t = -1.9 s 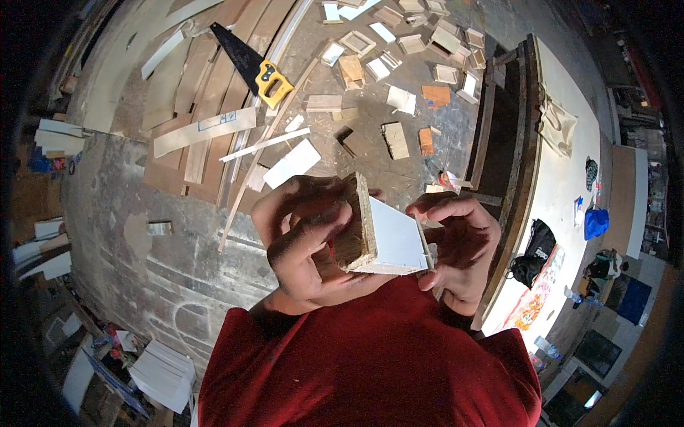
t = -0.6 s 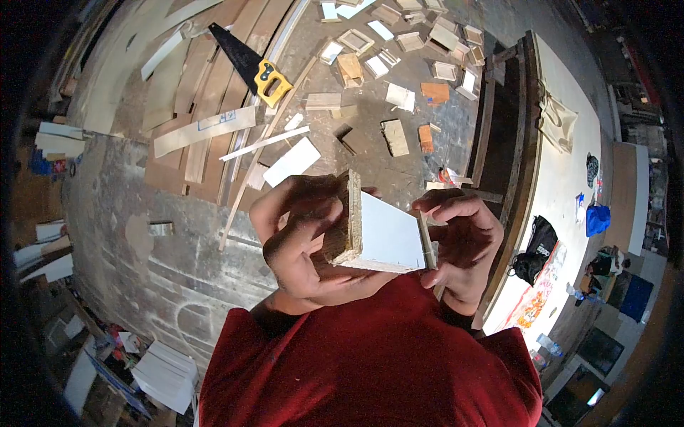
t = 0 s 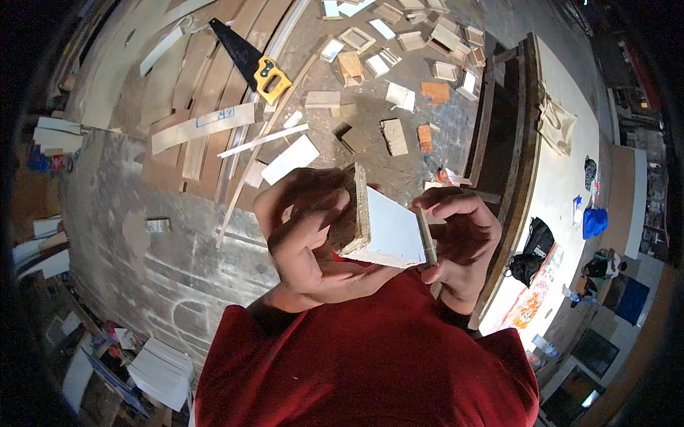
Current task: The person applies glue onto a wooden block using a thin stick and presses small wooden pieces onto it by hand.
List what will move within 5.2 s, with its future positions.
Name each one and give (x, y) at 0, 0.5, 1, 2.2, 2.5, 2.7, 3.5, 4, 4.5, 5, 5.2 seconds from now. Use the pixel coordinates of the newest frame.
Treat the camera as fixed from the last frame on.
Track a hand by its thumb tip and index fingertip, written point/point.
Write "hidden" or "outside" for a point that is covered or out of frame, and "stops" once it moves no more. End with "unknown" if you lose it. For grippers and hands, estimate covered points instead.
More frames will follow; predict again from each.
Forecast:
white-faced wooden block with end panel: (383, 225) (377, 223) (376, 221) (379, 206) (375, 203) (375, 200) (360, 174) (357, 167) (350, 171) (354, 174) (352, 163)
small rectangular wooden strip: (425, 235) (422, 232) (422, 231) (423, 220) (420, 218) (419, 216) (420, 161) (389, 174) (393, 168) (377, 157) (377, 157)
left hand: (401, 249)/(343, 194) (399, 248)/(334, 183) (408, 245)/(332, 186) (415, 234)/(333, 158) (411, 235)/(333, 155) (408, 229)/(331, 149) (405, 228)/(328, 129) (394, 212)/(342, 134) (389, 215)/(327, 128) (362, 204)/(333, 146) (364, 203)/(319, 126)
right hand: (417, 284)/(435, 208) (416, 280)/(433, 206) (415, 279)/(432, 205) (414, 267)/(432, 196) (409, 263)/(428, 192) (409, 261)/(428, 191) (427, 172)/(428, 167) (388, 176)/(393, 174) (395, 161)/(392, 161) (358, 207)/(364, 158) (357, 194)/(363, 152)

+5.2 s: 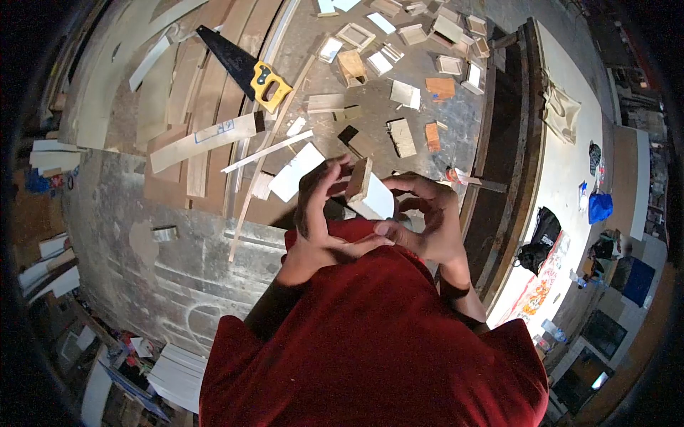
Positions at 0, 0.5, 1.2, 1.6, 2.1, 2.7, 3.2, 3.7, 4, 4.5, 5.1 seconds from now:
white-faced wooden block with end panel: (370, 193) (361, 171) (366, 177) (367, 175) (367, 175) (367, 175) (367, 175) (367, 175) (367, 175) hidden hidden
small rectangular wooden strip: (392, 176) (392, 176) (402, 175) (407, 174) (485, 216) (516, 213) (538, 207) (551, 208) (555, 207) (588, 230) (622, 253)
thin glue-coated spreading stick: (470, 179) (470, 179) (470, 179) (470, 179) (470, 179) (470, 179) (469, 178) (475, 178) (483, 180) (530, 203) (551, 227)
left hand: (384, 235)/(334, 162) (325, 213)/(265, 160) (333, 214)/(274, 164) (361, 217)/(321, 171) (439, 211)/(436, 203) (459, 214)/(452, 205) (474, 210)/(468, 201) (485, 206)/(480, 195) (487, 202)/(481, 193) (513, 213)/(510, 203) (544, 228)/(543, 217)
right hand: (377, 231)/(381, 185) (377, 186)/(376, 167) (380, 182)/(379, 167) (410, 184)/(412, 176) (447, 211)/(445, 203) (489, 185)/(497, 173) (477, 181)/(478, 182) (485, 183)/(485, 180) (497, 182)/(493, 181) (549, 209)/(539, 207) (564, 238)/(561, 226)

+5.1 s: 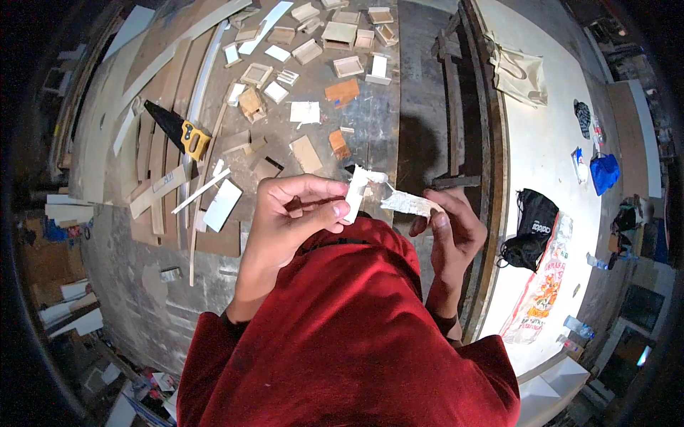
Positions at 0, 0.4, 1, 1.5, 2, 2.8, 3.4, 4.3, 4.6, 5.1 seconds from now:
small rectangular wooden strip: (355, 195) (360, 192) (359, 174) (357, 174) (369, 177) (370, 172) (306, 163) (301, 164) (303, 166) (339, 170)
thin glue-coated spreading stick: (410, 203) (410, 189) (412, 182) (417, 194) (411, 198) (407, 183) (392, 179) (381, 175) (380, 174) (420, 179)
left hand: (340, 206)/(344, 190) (347, 197)/(350, 180) (347, 187)/(349, 167) (341, 184)/(344, 166) (354, 187)/(356, 171) (355, 185)/(358, 168) (299, 170)/(299, 163) (294, 174)/(295, 163) (296, 175)/(296, 163) (325, 182)/(324, 170)
right hand: (434, 214)/(426, 196) (435, 207)/(442, 184) (435, 198)/(443, 181) (448, 199)/(436, 210) (442, 194)/(433, 209) (443, 180)/(430, 198) (401, 186)/(399, 180) (386, 172)/(389, 172) (392, 172)/(396, 173) (444, 180)/(436, 175)

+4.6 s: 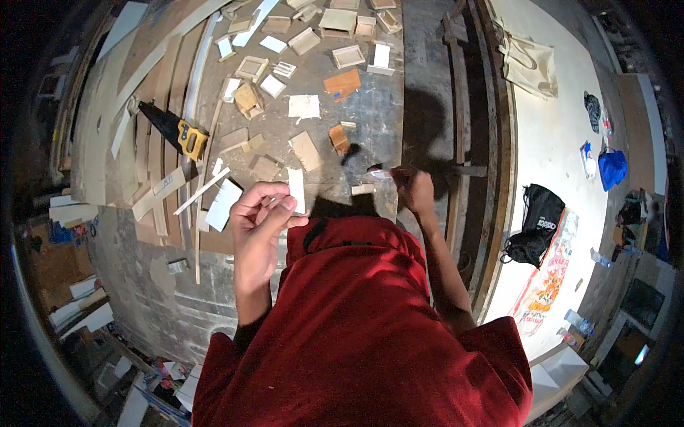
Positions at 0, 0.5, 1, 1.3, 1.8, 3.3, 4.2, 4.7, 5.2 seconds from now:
small rectangular wooden strip: (296, 191) (334, 198) (363, 204) (365, 200) (364, 195) (354, 204) (367, 167) (373, 141) (370, 136)
thin glue-coated spreading stick: (383, 174) (422, 200) (413, 216) (417, 216) (415, 204) (408, 214) (413, 174) (411, 160) (417, 154)
left hand: (290, 202)/(289, 189) (320, 212)/(319, 198) (345, 222)/(342, 205) (347, 217)/(343, 202) (346, 214)/(342, 199) (340, 224)/(334, 210) (353, 187)/(347, 174) (357, 160)/(353, 147) (356, 155)/(350, 140)
right hand: (395, 174)/(399, 174) (447, 205)/(439, 198) (428, 240)/(438, 224) (430, 239)/(438, 224) (426, 226)/(434, 211) (419, 239)/(429, 222) (428, 196)/(434, 180) (425, 180)/(429, 164) (432, 172)/(435, 157)

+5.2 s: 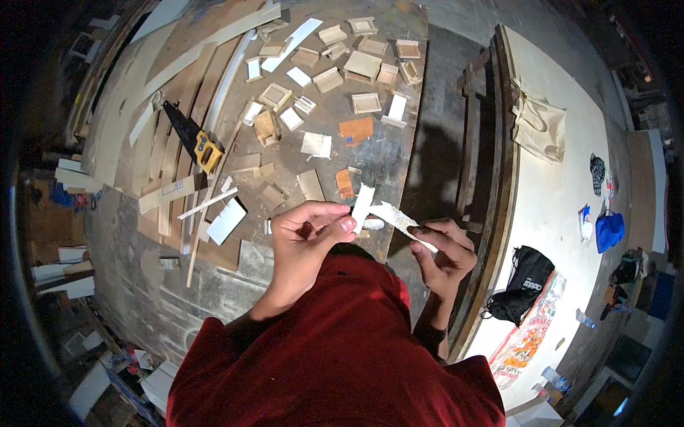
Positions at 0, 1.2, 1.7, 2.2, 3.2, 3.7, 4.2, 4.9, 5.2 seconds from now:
small rectangular wooden strip: (362, 207) (356, 226) (348, 218) (362, 234) (363, 266) (329, 257) (322, 280) (228, 303) (193, 294)
thin glue-coated spreading stick: (403, 224) (390, 238) (383, 246) (410, 219) (394, 222) (401, 251) (364, 277) (283, 311) (230, 286)
left hand: (348, 221)/(346, 207) (349, 243)/(354, 233) (342, 237)/(345, 230) (353, 247)/(353, 241) (350, 276)/(356, 264) (313, 267)/(319, 256) (303, 288)/(312, 280) (216, 308)/(224, 300) (188, 300)/(190, 293)
right hand: (413, 241)/(418, 229) (389, 259)/(397, 247) (383, 263)/(387, 251) (414, 250)/(419, 230) (403, 252)/(408, 230) (409, 261)/(415, 250) (382, 287)/(387, 279) (302, 321)/(301, 316) (246, 301)/(241, 297)

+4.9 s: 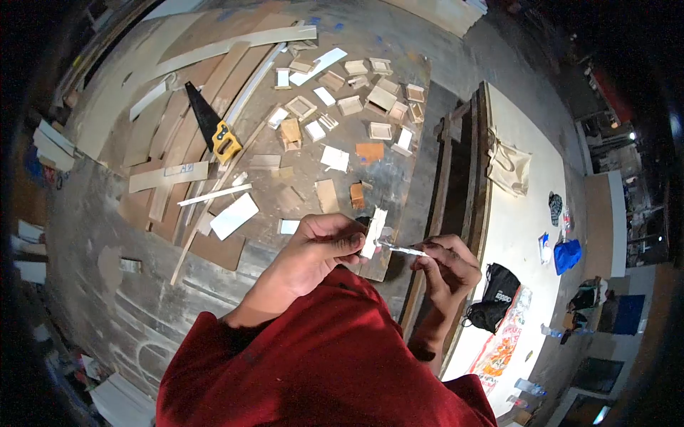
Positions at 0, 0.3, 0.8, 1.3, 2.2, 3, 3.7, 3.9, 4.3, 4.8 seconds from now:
small rectangular wooden strip: (374, 233) (324, 229) (266, 215) (251, 215) (255, 225) (250, 231) (249, 244) (249, 246) (255, 241) (261, 252)
thin glue-coated spreading stick: (402, 250) (361, 224) (314, 221) (294, 241) (297, 251) (284, 230) (284, 228) (289, 228) (282, 261) (289, 274)
left hand: (354, 242)/(363, 233) (308, 239)/(312, 232) (252, 226)/(259, 217) (236, 224)/(242, 215) (243, 234)/(248, 232) (236, 235)/(241, 232) (236, 248)/(241, 244) (238, 249)/(243, 245) (242, 252)/(246, 246) (249, 262)/(251, 255)
right hand: (422, 254)/(424, 247) (382, 236)/(384, 228) (332, 227)/(333, 218) (312, 242)/(312, 228) (310, 254)/(311, 243) (295, 232)/(293, 219) (292, 232)/(290, 223) (299, 232)/(298, 223) (296, 260)/(294, 251) (307, 269)/(299, 258)

